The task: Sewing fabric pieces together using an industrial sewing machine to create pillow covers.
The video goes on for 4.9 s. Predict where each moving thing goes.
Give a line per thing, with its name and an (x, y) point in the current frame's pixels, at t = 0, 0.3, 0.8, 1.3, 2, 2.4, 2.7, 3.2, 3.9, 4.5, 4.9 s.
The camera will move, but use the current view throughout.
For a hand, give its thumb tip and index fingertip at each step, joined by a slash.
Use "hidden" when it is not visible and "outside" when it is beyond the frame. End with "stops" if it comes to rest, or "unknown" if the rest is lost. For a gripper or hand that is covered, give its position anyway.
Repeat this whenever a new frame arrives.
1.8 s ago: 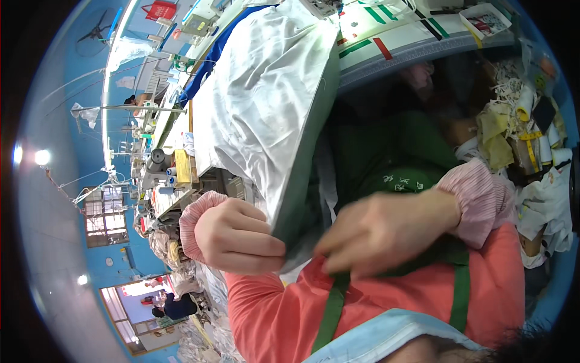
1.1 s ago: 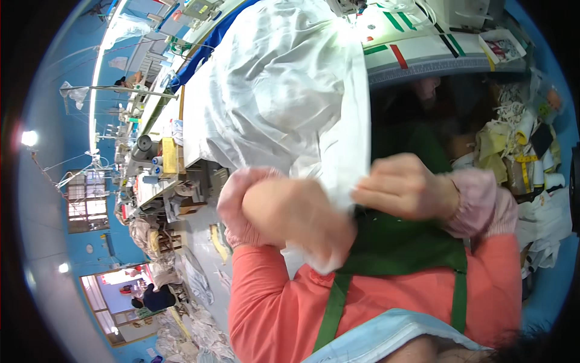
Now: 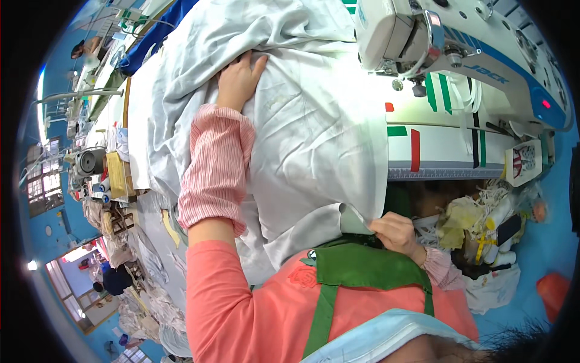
large pale gray-white fabric cover: (290, 123) (292, 113) (296, 98) (294, 90) (249, 122) (268, 233) (264, 335) (265, 359) (284, 155) (282, 129) (287, 124)
left hand: (264, 60)/(249, 49) (263, 37)/(249, 31) (261, 12)/(249, 6) outside (296, 137)/(288, 105) (246, 158)/(243, 145) (292, 352)/(297, 350) outside (266, 123)/(249, 101) (250, 63)/(247, 57) (243, 34)/(236, 34)
right hand: (377, 231)/(373, 226) (381, 210)/(375, 202) (389, 165)/(380, 154) (385, 112)/(377, 105) (299, 240)/(293, 219) (318, 351)/(305, 345) outside (308, 334)/(302, 339) (371, 270)/(365, 270) (384, 234)/(375, 230) (387, 204)/(379, 198)

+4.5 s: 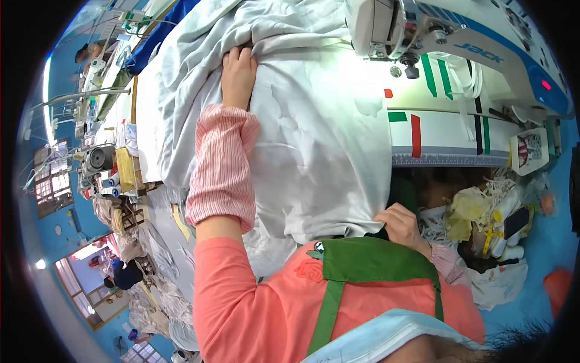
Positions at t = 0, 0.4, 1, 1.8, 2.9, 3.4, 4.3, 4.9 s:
large pale gray-white fabric cover: (285, 118) (291, 113) (294, 92) (280, 82) (263, 243) (290, 135) (293, 88) (285, 63)
left hand: (254, 56)/(251, 51) (246, 30)/(239, 30) (238, 1)/(235, 1) (264, 0)/outside (313, 305)/(318, 304) (288, 127)/(273, 99) (283, 45)/(275, 18) (280, 11)/outside
right hand: (388, 222)/(379, 218) (390, 190)/(382, 184) (390, 134)/(380, 126) (376, 140)/(387, 112) (344, 285)/(339, 287) (375, 244)/(366, 246) (384, 176)/(376, 169) (384, 117)/(377, 108)

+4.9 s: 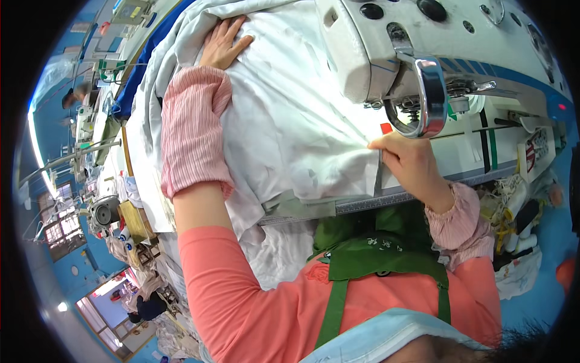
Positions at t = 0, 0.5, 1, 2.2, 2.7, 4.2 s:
large pale gray-white fabric cover: (267, 104) (235, 114) (238, 134) (232, 99) (226, 112) (224, 110)
left hand: (249, 38)/(241, 14) (310, 100)/(299, 77) (362, 187)/(373, 174) (346, 122)/(357, 114) (349, 140)/(349, 125) (338, 97)/(338, 95)
right hand: (384, 151)/(376, 144) (389, 173)/(383, 171) (393, 179)/(392, 179) (379, 119)/(379, 119) (455, 108)/(452, 104) (402, 91)/(404, 83)

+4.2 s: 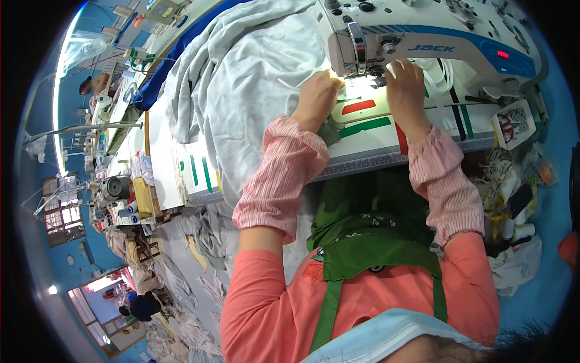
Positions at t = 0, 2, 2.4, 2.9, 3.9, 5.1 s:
large pale gray-white fabric cover: (249, 91) (247, 90) (245, 89) (245, 87) (255, 88) (261, 152)
white fabric tie strip: (340, 83) (341, 85) (344, 85) (342, 86) (356, 103) (360, 114)
left hand: (338, 87)/(338, 86) (338, 85)/(336, 83) (337, 89)/(341, 86) (334, 82)/(335, 81) (349, 114)/(342, 108) (290, 134)/(282, 117)
right hand: (386, 80)/(387, 74) (369, 78)/(375, 77) (370, 92)/(368, 88) (371, 95)/(363, 90) (372, 124)/(367, 118) (262, 274)/(255, 260)

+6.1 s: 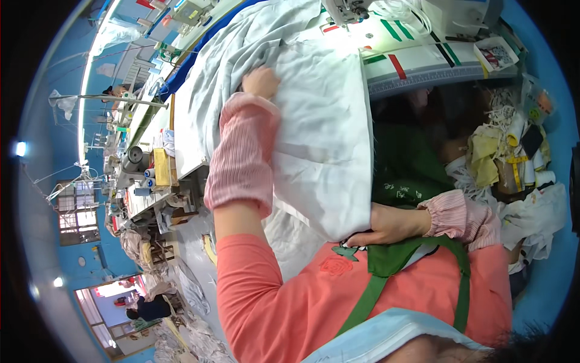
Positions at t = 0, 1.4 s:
large pale gray-white fabric cover: (295, 113) (279, 99)
left hand: (281, 81)/(271, 73) (375, 72)/(375, 52)
right hand: (348, 239)/(339, 231) (399, 175)/(397, 174)

